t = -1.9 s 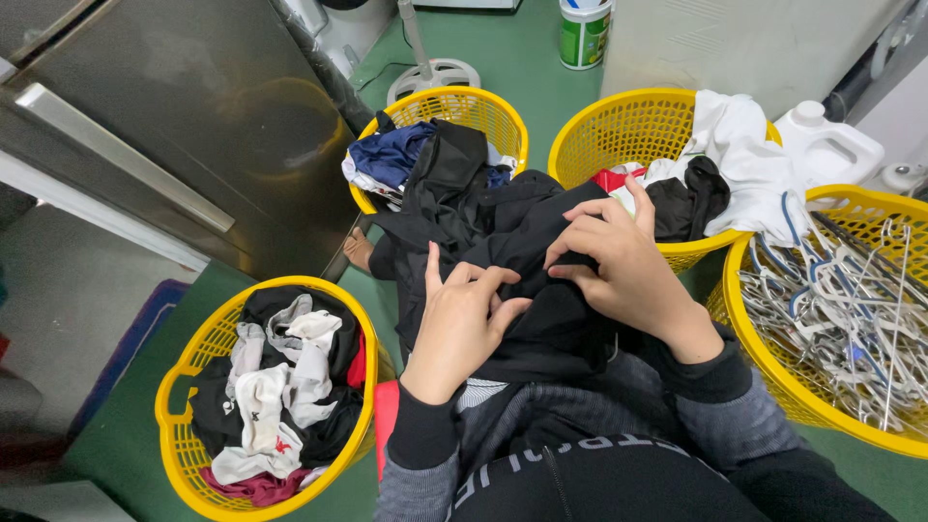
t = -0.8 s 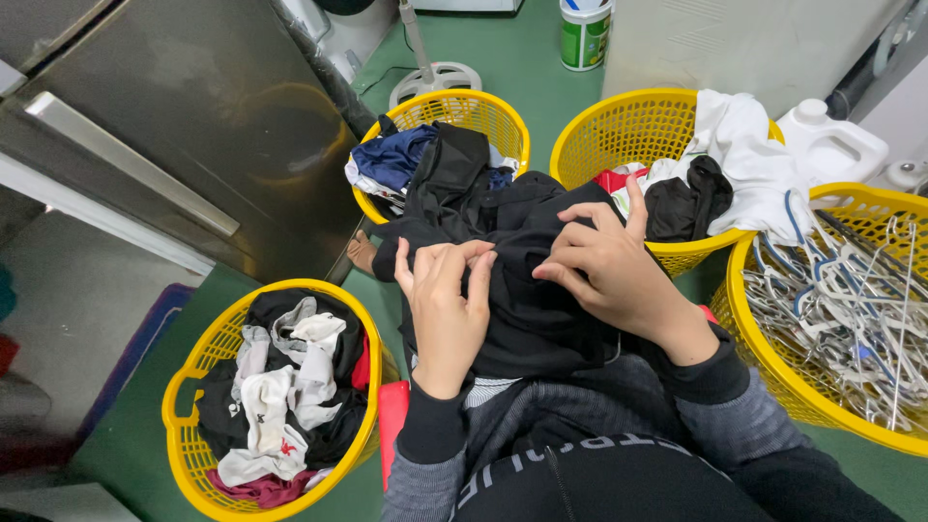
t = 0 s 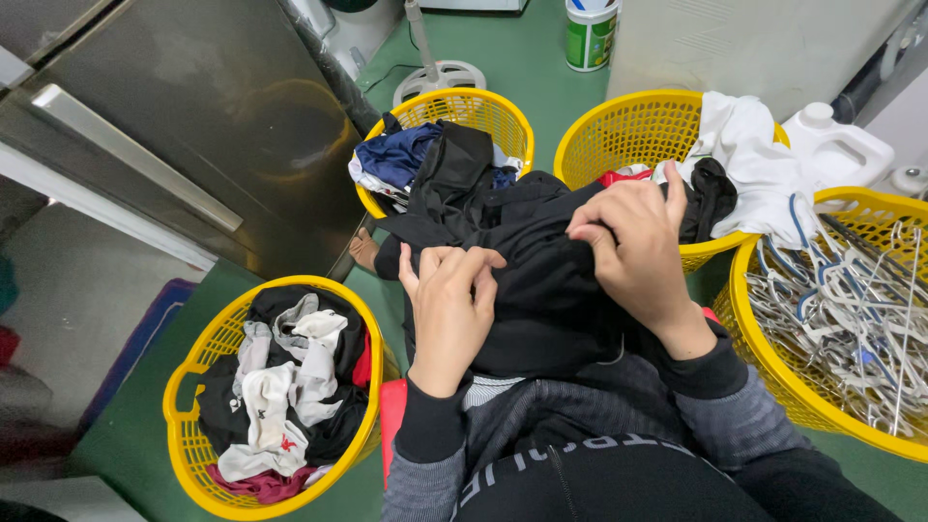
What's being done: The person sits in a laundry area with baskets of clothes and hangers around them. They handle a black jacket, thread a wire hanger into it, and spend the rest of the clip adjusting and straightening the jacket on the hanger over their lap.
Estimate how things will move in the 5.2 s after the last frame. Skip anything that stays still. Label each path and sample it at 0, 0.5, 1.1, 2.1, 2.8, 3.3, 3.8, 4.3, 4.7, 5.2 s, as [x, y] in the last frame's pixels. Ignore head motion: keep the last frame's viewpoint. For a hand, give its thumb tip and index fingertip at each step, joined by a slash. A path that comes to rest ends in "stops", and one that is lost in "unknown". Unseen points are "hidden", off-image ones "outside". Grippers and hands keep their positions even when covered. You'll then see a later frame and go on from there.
black garment with white striped band: [536, 283] [535, 281] [538, 282] [533, 282] [557, 246] [551, 263] [539, 272] [539, 283] stops
left hand: [487, 271]/[499, 263] [501, 261]/[506, 251] [506, 271]/[510, 265] [487, 258]/[490, 236] [427, 270]/[425, 271] [494, 268]/[483, 233] [463, 270]/[458, 268] [530, 279]/[526, 257] [474, 257]/[471, 261] [498, 257]/[484, 255]
right hand: [579, 225]/[584, 231] [560, 255]/[563, 255] [543, 299]/[551, 280] [548, 286]/[553, 275] [682, 175]/[691, 182] [605, 211]/[615, 207] [608, 214]/[615, 212] [557, 255]/[561, 245] [589, 237]/[593, 228] [553, 294]/[575, 278]

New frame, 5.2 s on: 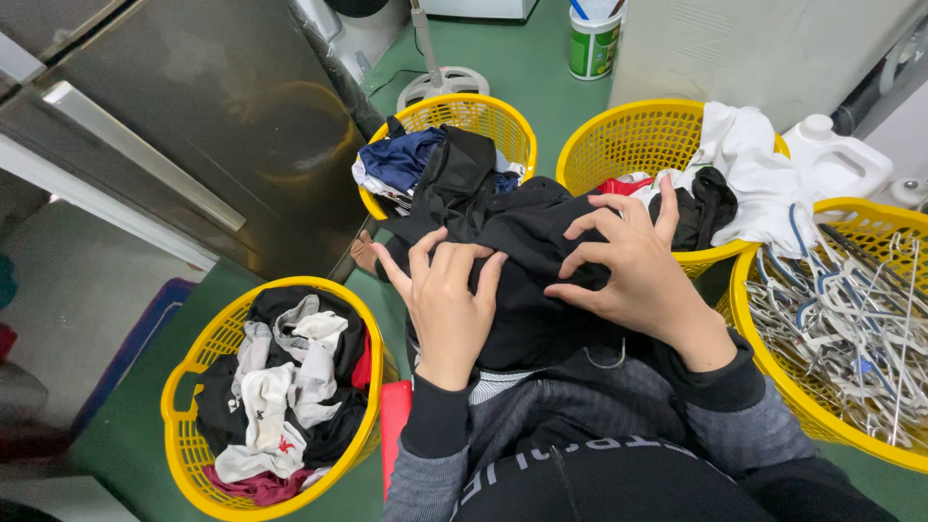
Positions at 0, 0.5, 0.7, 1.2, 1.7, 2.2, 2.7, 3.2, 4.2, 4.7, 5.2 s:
black garment with white striped band: [534, 283] [531, 280] [533, 280] [543, 285] [545, 274] [553, 267] [540, 275] [527, 283] [541, 284] [549, 277] [542, 275]
left hand: [499, 259]/[485, 257] [485, 281]/[490, 238] [490, 292]/[502, 239] [540, 304]/[543, 252] [490, 278]/[486, 232] [442, 266]/[451, 258] [462, 252]/[460, 241] [473, 256]/[462, 264] [518, 269]/[516, 266] [482, 269]/[479, 263] [470, 253]/[467, 242]
right hand: [553, 297]/[575, 282] [555, 276]/[575, 272] [563, 273]/[575, 270] [556, 277]/[553, 255] [603, 242]/[602, 229] [661, 205]/[662, 205] [600, 243]/[599, 232] [582, 296]/[589, 292] [570, 258]/[575, 255] [638, 205]/[641, 198] [620, 219]/[625, 216]

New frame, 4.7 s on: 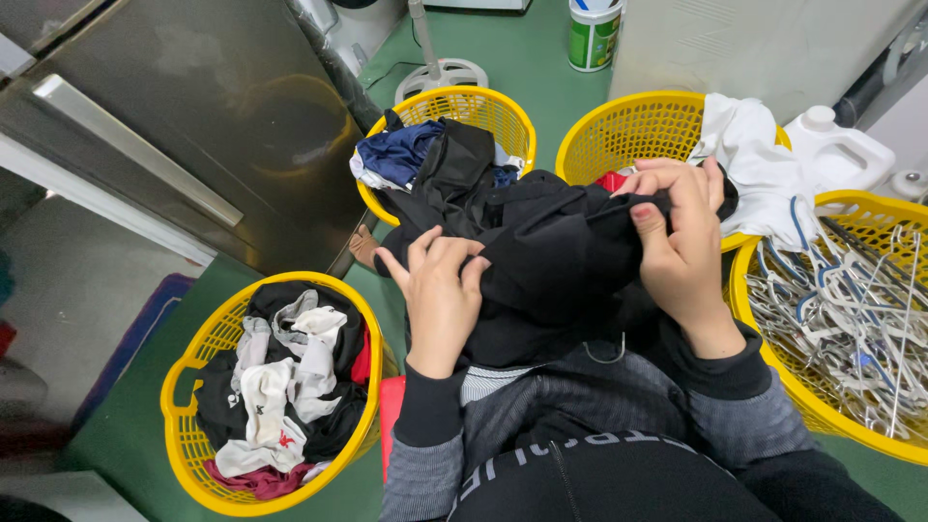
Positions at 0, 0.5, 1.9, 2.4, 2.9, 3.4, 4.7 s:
black garment with white striped band: [548, 271] [541, 270] [531, 277] [528, 274] [536, 273] [537, 273] [505, 281]
left hand: [481, 264]/[478, 258] [468, 247]/[466, 237] [499, 263]/[491, 264] [467, 252]/[462, 252] [470, 253]/[464, 255] [511, 271]/[493, 253] [425, 243]/[438, 250]
right hand: [638, 199]/[641, 192] [620, 213]/[625, 210] [557, 292]/[554, 267] [570, 251]/[575, 254] [609, 226]/[621, 225] [599, 263]/[591, 282] [544, 327]/[557, 309]

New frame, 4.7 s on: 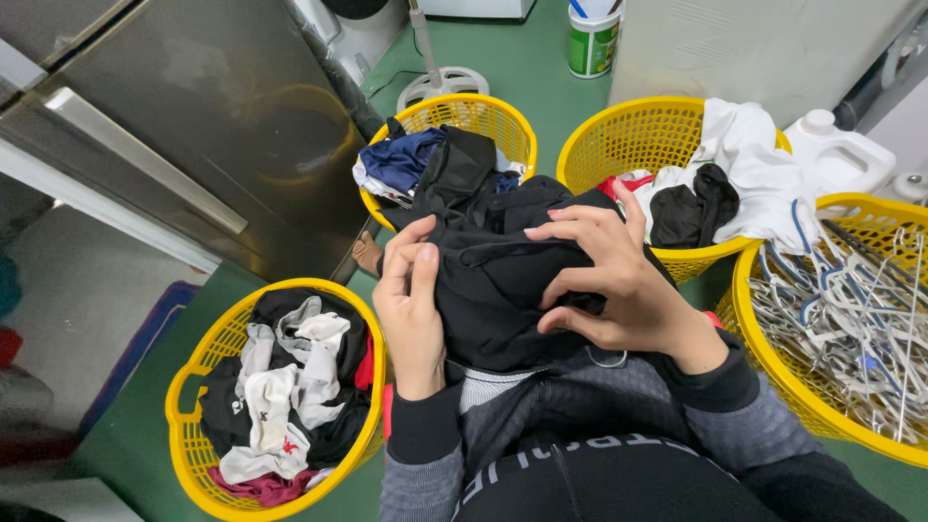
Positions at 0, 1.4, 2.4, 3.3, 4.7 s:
black garment with white striped band: [508, 286] [514, 281] [492, 282] [489, 286] [568, 250]
left hand: [428, 249]/[440, 256] [413, 256]/[449, 249] [373, 256]/[376, 234] [267, 307]/[262, 326] [494, 298]/[478, 269]
right hand: [546, 331]/[560, 313] [571, 257]/[577, 250] [558, 264]/[560, 218] [604, 325]/[614, 264] [487, 283]/[487, 287]

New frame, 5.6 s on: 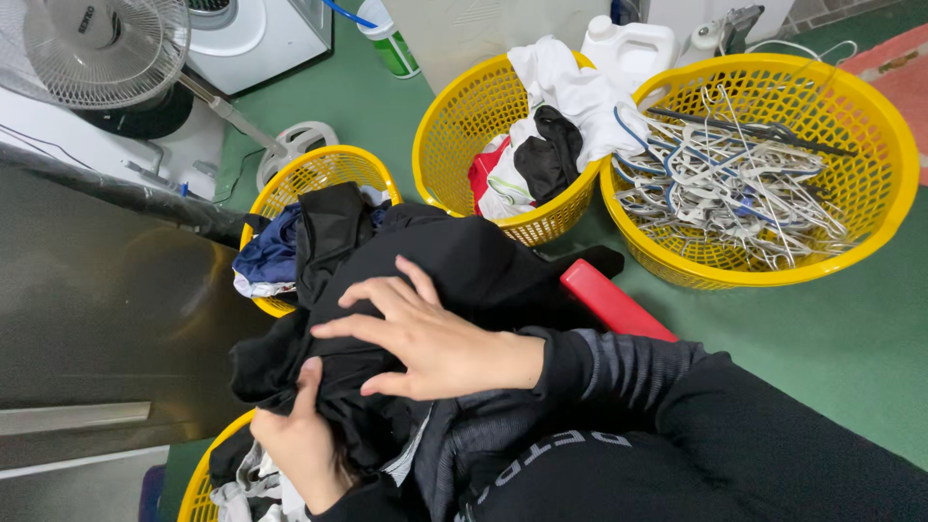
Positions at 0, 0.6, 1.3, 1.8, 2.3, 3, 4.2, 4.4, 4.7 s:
black garment with white striped band: [399, 304] [320, 353] [368, 140] [480, 135] [480, 135] [504, 142] [472, 155] stops
white wire hanger: [451, 315] [451, 315] [451, 315] [451, 315] [451, 315] [451, 315] [449, 325] [446, 320] [426, 297]
black shorts with white tag: [328, 239] [328, 239] [328, 239] [328, 239] [328, 239] [328, 239] [328, 239] [328, 239] [336, 291]
left hand: [312, 362]/[298, 353] [230, 417]/[210, 380] [350, 344]/[304, 304] [346, 334]/[337, 314] [343, 332]/[343, 318] [368, 326]/[369, 315] [307, 348]/[305, 335] [296, 355]/[294, 341] [302, 352]/[302, 339]
right hand: [377, 395]/[325, 332] [391, 317]/[376, 282] [416, 179]/[422, 107] [522, 193]/[521, 188] [504, 228]/[531, 209] [535, 218]/[567, 208] [465, 341]/[454, 333] [471, 346]/[474, 337] [451, 313]/[442, 313]

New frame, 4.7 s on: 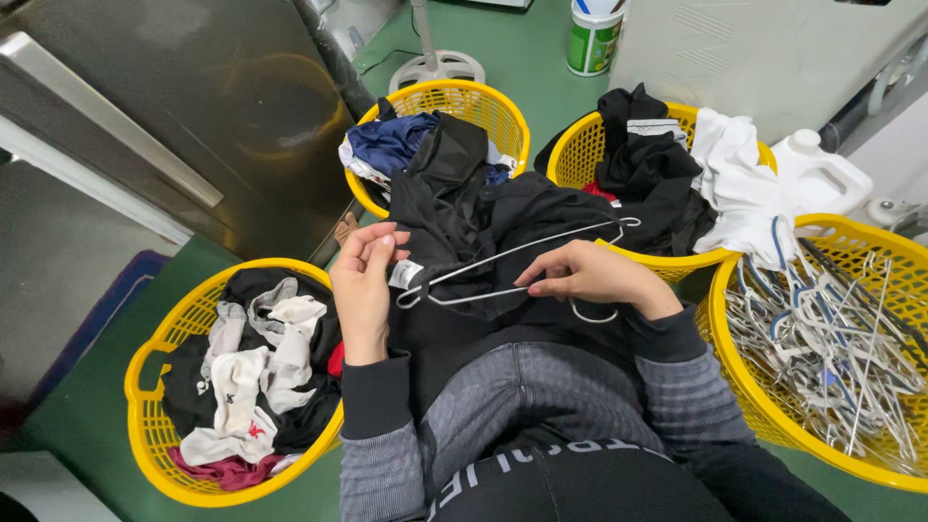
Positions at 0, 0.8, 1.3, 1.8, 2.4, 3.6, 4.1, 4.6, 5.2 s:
white wire hanger: [529, 265] [515, 248] [514, 252] [496, 260] [511, 281] [517, 276] [510, 272] [507, 263] [505, 266]
left hand: [386, 238]/[391, 227] [409, 249]/[385, 219] [389, 255]/[389, 227] [368, 262]/[372, 235] [402, 290]/[380, 279] [398, 289]/[385, 278] [380, 273]/[367, 257] [372, 273]/[361, 253] [386, 262]/[363, 271]
right hand: [534, 295]/[522, 289] [524, 269]/[515, 266] [521, 271]/[512, 271] [502, 276]/[492, 278] [498, 312]/[490, 304] [502, 306]/[494, 297] [490, 300]/[482, 292] [483, 299]/[471, 292] [487, 309]/[472, 303]

